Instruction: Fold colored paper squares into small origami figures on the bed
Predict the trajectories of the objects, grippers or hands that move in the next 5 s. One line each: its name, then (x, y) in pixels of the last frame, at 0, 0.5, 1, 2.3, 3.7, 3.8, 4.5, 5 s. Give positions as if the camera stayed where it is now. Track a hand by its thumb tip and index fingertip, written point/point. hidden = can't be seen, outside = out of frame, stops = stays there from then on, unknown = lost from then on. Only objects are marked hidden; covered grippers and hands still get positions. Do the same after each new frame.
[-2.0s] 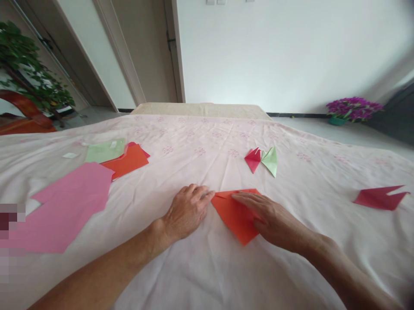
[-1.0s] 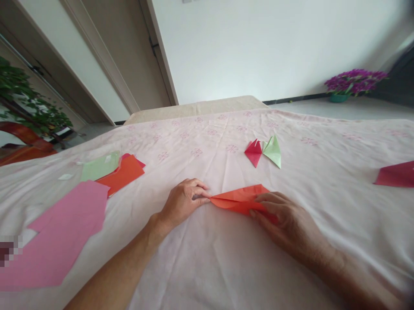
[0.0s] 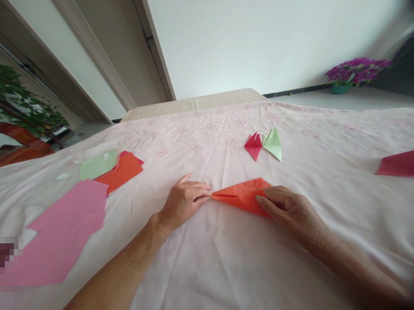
orange origami paper square: (246, 196) (245, 195) (247, 195) (246, 196) (241, 195) (240, 194) (253, 200) (269, 198)
left hand: (209, 197)/(213, 197) (210, 194)/(213, 195) (211, 192)/(211, 195) (213, 191)/(220, 185) (203, 212)/(218, 197) (193, 213)/(210, 198) (235, 232)/(234, 197) (235, 229)/(234, 200)
right hand: (258, 197)/(275, 215) (261, 201)/(271, 211) (261, 203)/(270, 211) (263, 204)/(270, 210) (257, 210)/(235, 198) (257, 211)/(234, 199) (286, 204)/(256, 188) (223, 207)/(225, 183)

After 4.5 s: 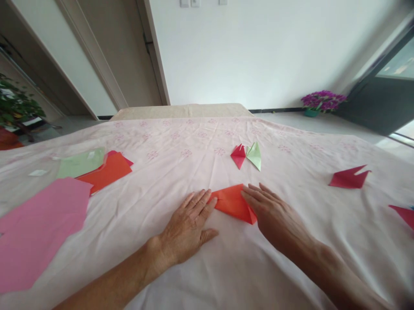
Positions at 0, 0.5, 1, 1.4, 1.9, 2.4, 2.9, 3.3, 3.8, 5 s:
orange origami paper square: (234, 202) (248, 202) (248, 198) (229, 222) (193, 226) (193, 209) (192, 208) (199, 207) (203, 196) (205, 195)
left hand: (217, 231)/(218, 200) (217, 228)/(219, 202) (189, 222)/(197, 202) (180, 238)/(191, 218) (164, 240)/(178, 246) (160, 205)/(171, 202) (160, 206)/(164, 208) (171, 199)/(174, 200) (175, 204)/(180, 207) (166, 203)/(175, 201)
right hand: (260, 206)/(238, 193) (208, 209)/(211, 187) (262, 218)/(267, 194) (241, 241)/(241, 244) (215, 227)/(196, 212) (229, 214)/(213, 202) (213, 223)/(203, 210) (222, 221)/(202, 210) (209, 220)/(203, 219) (211, 214)/(214, 221)

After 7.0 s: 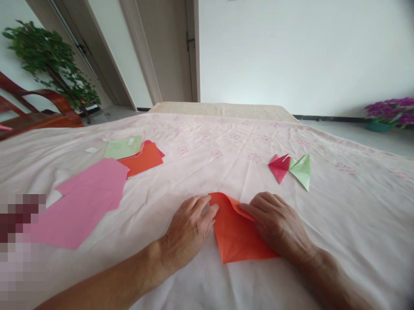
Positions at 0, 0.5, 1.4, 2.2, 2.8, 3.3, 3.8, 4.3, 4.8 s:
orange origami paper square: (238, 231) (237, 237) (237, 239) (237, 239) (237, 239) (237, 239) (236, 238) (237, 238) (241, 238)
left hand: (211, 218)/(218, 209) (215, 216)/(223, 204) (213, 214)/(223, 202) (213, 213)/(222, 203) (212, 213)/(221, 201) (210, 209)/(219, 196) (214, 199)/(213, 202) (215, 193)/(212, 196) (213, 197)/(216, 198)
right hand: (253, 211)/(239, 208) (255, 220)/(233, 207) (252, 224)/(229, 214) (251, 225)/(230, 216) (251, 226)/(231, 217) (250, 225)/(230, 216) (247, 225)/(229, 216) (247, 227)/(231, 216) (249, 219)/(235, 212)

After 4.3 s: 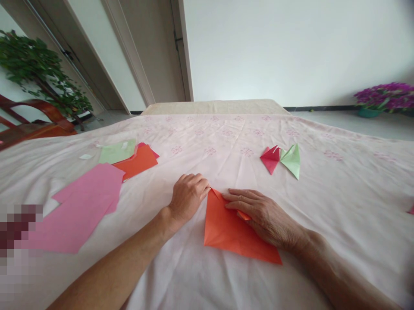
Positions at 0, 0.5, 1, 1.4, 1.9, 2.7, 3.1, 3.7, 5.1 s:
orange origami paper square: (231, 228) (235, 228) (240, 223) (241, 223) (240, 223) (238, 215) (244, 216) (253, 205) (252, 227)
left hand: (209, 188)/(206, 191) (207, 192)/(211, 193) (206, 196)/(213, 193) (209, 198)/(215, 192) (208, 196)/(213, 192) (197, 195)/(215, 186) (215, 220)/(222, 209) (219, 204)/(218, 206) (214, 212)/(222, 210)
right hand: (240, 217)/(224, 208) (241, 209)/(228, 204) (260, 202)/(239, 199) (260, 204)/(240, 203) (257, 206)/(245, 207) (262, 241)/(244, 219) (277, 236)/(257, 220) (285, 221)/(271, 211) (298, 230)/(275, 218)

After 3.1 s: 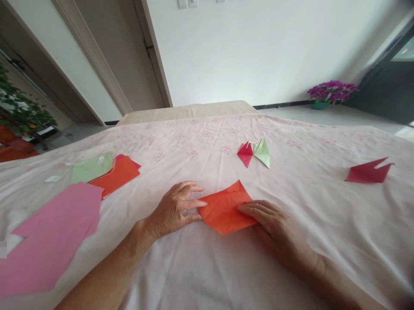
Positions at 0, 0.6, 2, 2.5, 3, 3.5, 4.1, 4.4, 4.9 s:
orange origami paper square: (226, 208) (234, 197) (234, 217) (232, 198) (230, 194) (231, 192) (228, 195) (228, 197) (228, 204)
left hand: (202, 218)/(207, 207) (204, 202)/(204, 204) (200, 211)/(207, 207) (200, 205)/(203, 207) (200, 200)/(198, 202) (214, 215)/(228, 208) (195, 224)/(197, 207) (197, 208)/(203, 190) (201, 207)/(207, 209)
right hand: (254, 220)/(237, 210) (260, 206)/(250, 199) (271, 211)/(252, 205) (256, 212)/(255, 216) (253, 203)/(263, 209) (246, 212)/(231, 205) (271, 210)/(254, 206) (257, 204)/(250, 182) (248, 208)/(245, 183)

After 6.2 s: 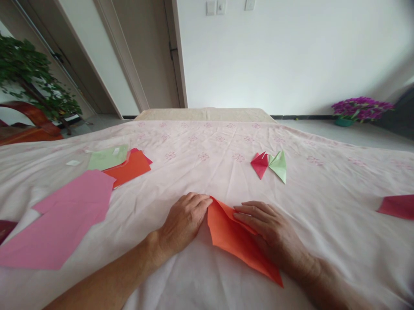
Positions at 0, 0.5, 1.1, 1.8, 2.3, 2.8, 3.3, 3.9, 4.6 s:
left hand: (206, 210)/(216, 201) (205, 210)/(213, 200) (203, 205)/(212, 199) (204, 207)/(216, 197) (204, 208)/(214, 199) (204, 208)/(214, 199) (203, 207)/(214, 199) (216, 203)/(211, 205) (211, 205)/(212, 203)
right hand: (247, 225)/(232, 216) (244, 231)/(226, 219) (240, 232)/(226, 222) (241, 232)/(225, 222) (250, 222)/(234, 211) (249, 229)/(232, 217) (248, 232)/(232, 219) (256, 244)/(233, 225) (238, 215)/(220, 205)

